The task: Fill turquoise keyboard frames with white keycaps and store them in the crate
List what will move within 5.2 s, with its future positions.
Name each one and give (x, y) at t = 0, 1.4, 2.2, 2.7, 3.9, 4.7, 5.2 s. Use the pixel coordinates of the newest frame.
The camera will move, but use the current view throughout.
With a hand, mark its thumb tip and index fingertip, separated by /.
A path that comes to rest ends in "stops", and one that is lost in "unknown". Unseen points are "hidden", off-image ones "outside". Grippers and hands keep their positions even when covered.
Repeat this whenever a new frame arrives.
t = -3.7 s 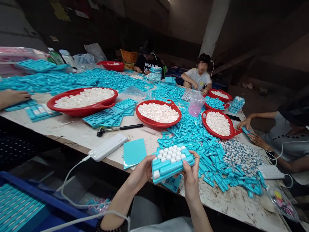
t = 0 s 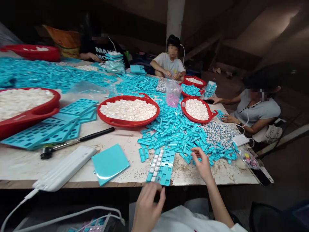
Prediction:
partly filled turquoise keyboard frame: (162, 166) (154, 169) (159, 148) stops
white square keycap: hidden hidden (167, 142) (164, 159) hidden hidden (165, 157)
left hand: (161, 192)/(163, 194) (151, 174)/(146, 165) (160, 157)/(154, 144) (162, 157)/(154, 146) (166, 157)/(158, 146) (165, 157)/(157, 147) (160, 153)/(157, 146)

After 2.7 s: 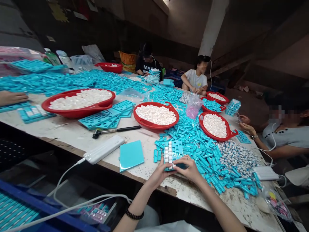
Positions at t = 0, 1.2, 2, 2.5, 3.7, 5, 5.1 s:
right hand: (174, 167)/(173, 164) (173, 168)/(171, 167) (174, 167)/(171, 164) (175, 166)/(173, 162) (174, 167)/(178, 155) (224, 153)/(221, 150) (224, 153)/(220, 149)

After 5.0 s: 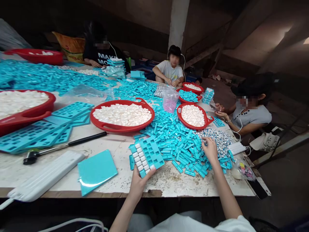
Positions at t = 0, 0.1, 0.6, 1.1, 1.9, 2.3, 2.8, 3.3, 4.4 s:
partly filled turquoise keyboard frame: (147, 156) (147, 156) (152, 156) (152, 158) (155, 161) (157, 162) (157, 161) (156, 161) (155, 159)
white square keycap: (152, 168) (152, 168) (154, 168) (155, 170) (157, 173) (158, 175) (158, 174) (156, 174) (162, 169)
small blue and white key switch: hidden hidden hidden (162, 163) (172, 164) (157, 166) hidden hidden hidden
right hand: (203, 141)/(200, 139) (203, 141)/(199, 139) (202, 139)/(200, 138) (166, 163)/(162, 161) (173, 164)/(171, 162) (158, 168)/(155, 166) (159, 169)/(156, 168) (156, 179)/(154, 173) (164, 171)/(159, 167)

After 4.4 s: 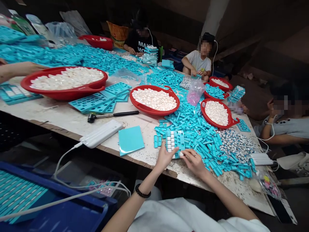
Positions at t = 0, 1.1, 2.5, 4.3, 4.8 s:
white square keycap: (182, 154) (179, 143) (177, 143) (175, 143) (172, 139)
left hand: (178, 146)/(172, 141) (178, 152)/(173, 144) (177, 152)/(171, 141) (171, 148)/(167, 140) (169, 145)/(165, 140)
right hand: (182, 156)/(179, 152) (178, 144)/(177, 141) (180, 141)/(185, 132) (175, 151)/(181, 141) (173, 152)/(181, 141)

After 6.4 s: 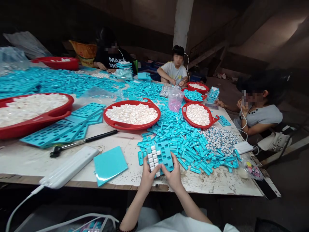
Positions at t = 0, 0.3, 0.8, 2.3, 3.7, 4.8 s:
partly filled turquoise keyboard frame: (160, 159) (160, 159) (156, 155) (154, 154) (159, 154) (161, 156)
white square keycap: (158, 153) (159, 153) (155, 149) (151, 147) (158, 148) (160, 149)
small blue and white key switch: hidden hidden hidden hidden (216, 146) (165, 170)
long turquoise keycap: hidden hidden hidden (196, 168) (178, 161) (178, 161)
left hand: (159, 162)/(152, 154) (160, 162)/(153, 154) (156, 157)/(149, 150) (154, 158)/(147, 149) (158, 160)/(149, 149) (160, 161)/(151, 150)
right hand: (162, 164)/(169, 152) (162, 165)/(168, 153) (215, 156)/(214, 152) (193, 165)/(190, 164) (214, 145)/(214, 143) (166, 172)/(161, 166)

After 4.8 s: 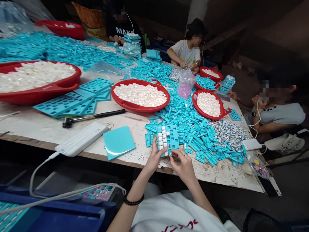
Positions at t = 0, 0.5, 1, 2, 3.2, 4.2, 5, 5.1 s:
long turquoise keycap: (186, 148) (186, 148) (186, 148) (186, 150) (171, 153) (169, 146) (167, 148) (166, 147)
left hand: (167, 145)/(158, 133) (167, 145)/(159, 134) (167, 147)/(160, 134) (165, 145)/(164, 138) (169, 148)/(167, 139) (172, 153)/(167, 140) (169, 152)/(167, 142) (168, 152)/(166, 141)
right hand: (173, 156)/(169, 151) (172, 153)/(167, 151) (173, 154)/(166, 151) (188, 153)/(187, 150) (172, 157)/(173, 152) (172, 155)/(170, 151) (168, 156)/(178, 138) (167, 156)/(180, 136)

